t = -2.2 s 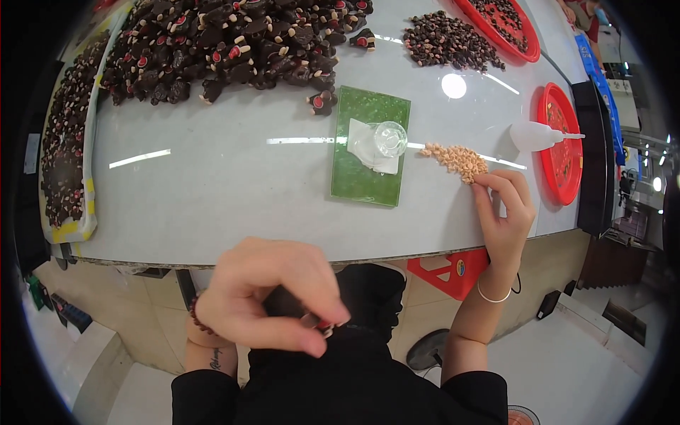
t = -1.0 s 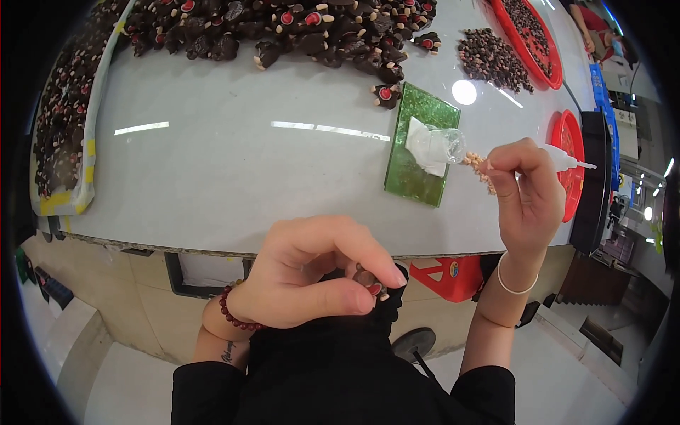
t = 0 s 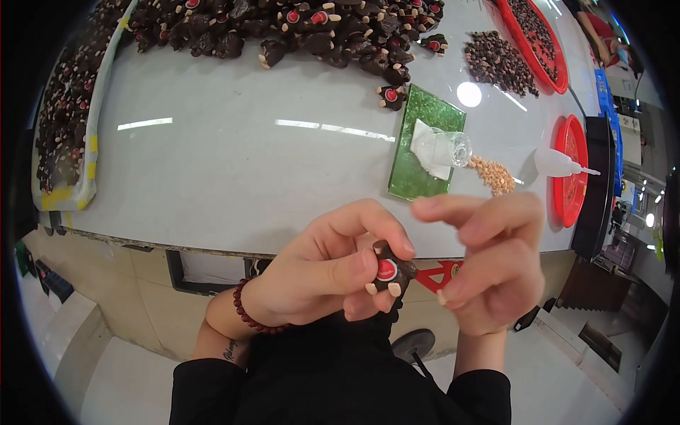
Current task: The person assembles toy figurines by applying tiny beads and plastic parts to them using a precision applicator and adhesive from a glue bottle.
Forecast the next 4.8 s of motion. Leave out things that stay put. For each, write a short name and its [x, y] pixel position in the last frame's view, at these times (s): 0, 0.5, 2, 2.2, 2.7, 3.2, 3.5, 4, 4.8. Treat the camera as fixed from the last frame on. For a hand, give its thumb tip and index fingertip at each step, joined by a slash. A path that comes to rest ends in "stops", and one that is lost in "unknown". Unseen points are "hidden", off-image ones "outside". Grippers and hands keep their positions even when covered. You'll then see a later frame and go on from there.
brown toy figurine with red emblem: [390, 270] [409, 272] [391, 278] [406, 285] [407, 291] [405, 291] [401, 276] [433, 298] [439, 294]
tiny beige plastic part: [441, 297] [432, 280] [414, 280] [427, 279] hidden hidden hidden hidden hidden
small dark brown plastic limb: hidden hidden [513, 112] [487, 192] [465, 157] [467, 158] [469, 151] [455, 289] hidden
left hand: [368, 254]/[394, 249] [381, 262]/[422, 256] [361, 268]/[396, 257] [394, 283]/[418, 263] [400, 295]/[405, 276] [396, 299]/[401, 275] [389, 287]/[418, 255] [425, 322]/[442, 272] [430, 305]/[450, 278]
right hand: [422, 278]/[445, 284] [417, 276]/[442, 270] [514, 119]/[513, 112] [490, 182]/[496, 181] [473, 161]/[481, 155] [476, 163]/[481, 154] [477, 156]/[484, 147] [437, 289]/[456, 304] [424, 296]/[454, 284]

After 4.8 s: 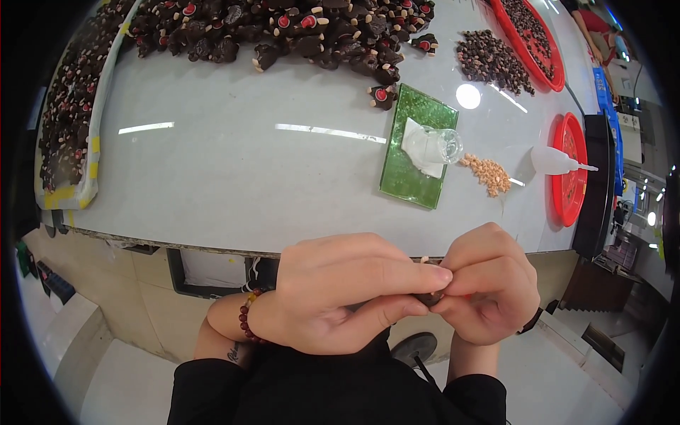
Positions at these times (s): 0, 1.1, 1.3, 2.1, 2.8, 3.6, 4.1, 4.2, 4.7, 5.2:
brown toy figurine with red emblem: [428, 291] [430, 313] [423, 299] hidden hidden hidden hidden hidden hidden hidden
brown toy figurine with red emblem: hidden hidden hidden [143, 57] [396, 280] [425, 277] [408, 259] [407, 256] [391, 275] [383, 265]
tiny beige plastic part: hidden hidden hidden hidden [501, 190] [445, 287] [443, 278] [441, 279] [458, 163] [452, 160]
left hand: [420, 302]/[439, 275] [434, 344]/[450, 301] [428, 337]/[430, 307] [151, 58]/[138, 52] [384, 292]/[404, 274] [430, 285]/[439, 269] [415, 278]/[435, 270] [409, 268]/[433, 263] [400, 291]/[407, 256] [389, 284]/[397, 241]
right hand: [415, 293]/[444, 280] [419, 321]/[445, 313] [413, 312]/[436, 304] [503, 247]/[513, 242] [506, 197]/[512, 192] [432, 280]/[452, 283] [435, 275]/[450, 268] [438, 274]/[452, 269] [476, 165]/[481, 159] [473, 162]/[474, 156]

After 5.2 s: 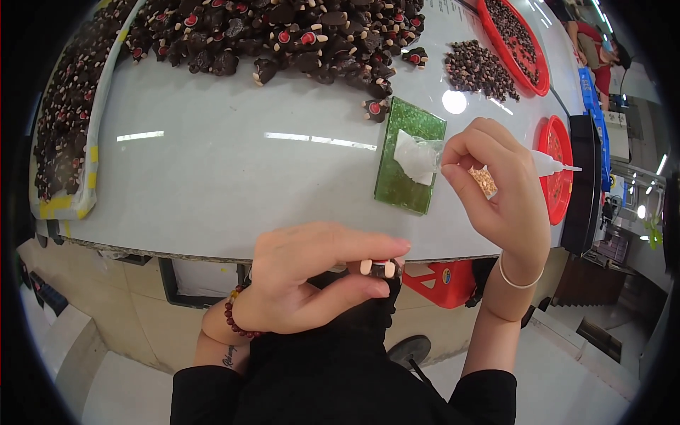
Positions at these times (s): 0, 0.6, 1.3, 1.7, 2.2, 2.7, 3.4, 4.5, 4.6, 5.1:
brown toy figurine with red emblem: [379, 268] [394, 275] [413, 286] [396, 294] [370, 279] [373, 253] [394, 253] [388, 257] [394, 265] [414, 287]
tiny beige plastic part: [440, 168] [431, 284] [431, 282] hidden hidden hidden hidden hidden hidden hidden
small dark brown plastic limb: hidden hidden hidden hidden [478, 97] [459, 194] [457, 171] [447, 153] [463, 197] [435, 286]
left hand: [386, 286]/[392, 245] [402, 303]/[398, 249] [418, 297]/[424, 263] [380, 296]/[408, 276] [366, 291]/[389, 269] [388, 267]/[404, 249] [405, 264]/[406, 238] [383, 281]/[404, 230] [390, 296]/[401, 240] [405, 311]/[419, 265]
right hand: [460, 169]/[461, 164] [424, 285]/[433, 277] [422, 280]/[439, 277] [502, 104]/[502, 94] [479, 104]/[484, 99] [466, 196]/[466, 186] [459, 186]/[469, 183] [460, 168]/[466, 165] [467, 191]/[477, 186] [426, 279]/[435, 292]

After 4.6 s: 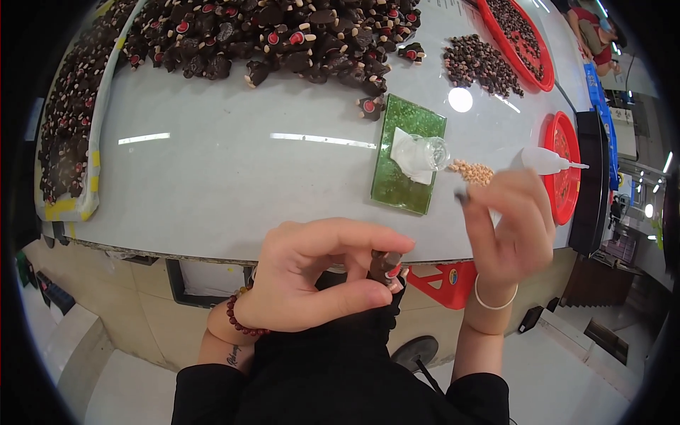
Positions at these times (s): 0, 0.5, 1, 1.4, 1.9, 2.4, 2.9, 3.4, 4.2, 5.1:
brown toy figurine with red emblem: [387, 268] [409, 290] [403, 290] [404, 291] [265, 202] hidden hidden hidden hidden hidden
brown toy figurine with red emblem: hidden hidden hidden hidden hidden hidden [150, 85] [258, 183] [255, 175] [258, 182]
small dark brown plastic limb: [461, 197] [431, 289] hidden hidden hidden hidden hidden hidden hidden hidden
left hand: [383, 299]/[394, 241] [400, 314]/[414, 267] [402, 312]/[412, 267] [410, 304]/[411, 272] [277, 218]/[271, 173] [182, 75]/[179, 37] [160, 82]/[156, 82] [253, 190]/[260, 164] [261, 165]/[264, 150] [258, 167]/[263, 156]
right hand: [466, 190]/[476, 185] [422, 282]/[429, 295] [422, 284]/[423, 291] [417, 283]/[420, 289] [437, 273]/[451, 275] [462, 244]/[474, 244] [472, 223]/[481, 222] [487, 212]/[487, 209] [491, 215]/[493, 212] [487, 216]/[487, 212]

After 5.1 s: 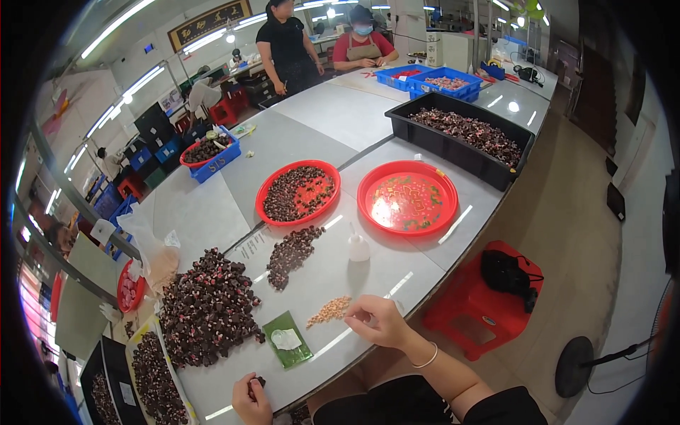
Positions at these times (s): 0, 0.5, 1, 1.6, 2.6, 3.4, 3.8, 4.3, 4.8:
brown toy figurine with red emblem: [257, 386] [263, 378] [272, 382] [270, 383] [265, 384] stops
left hand: [252, 380]/[253, 375] [264, 379]/[261, 372] [273, 384]/[269, 376] [271, 385]/[267, 377] [266, 385]/[262, 378] [267, 386]/[262, 379] [262, 383]/[259, 376] stops
right hand: [349, 318]/[351, 315] [356, 299]/[359, 300] [365, 294]/[369, 295] [362, 301]/[365, 301] [357, 321]/[358, 319] [356, 323]/[356, 320] stops

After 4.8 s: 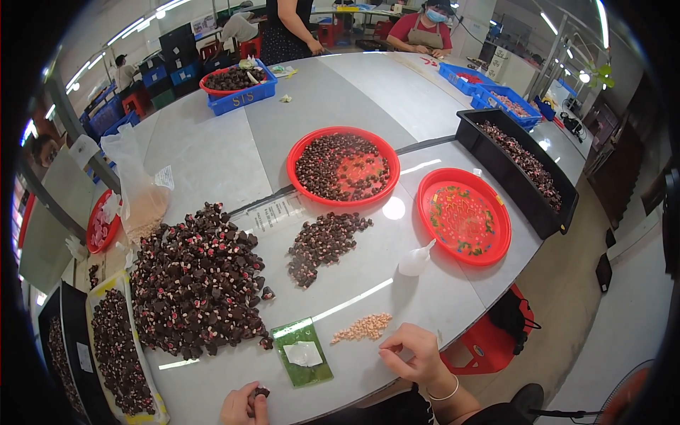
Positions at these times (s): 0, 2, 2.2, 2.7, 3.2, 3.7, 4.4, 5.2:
white glue bottle: [414, 261] [414, 261] [414, 261] [414, 261] [414, 261] [414, 261] [423, 266] [355, 299]

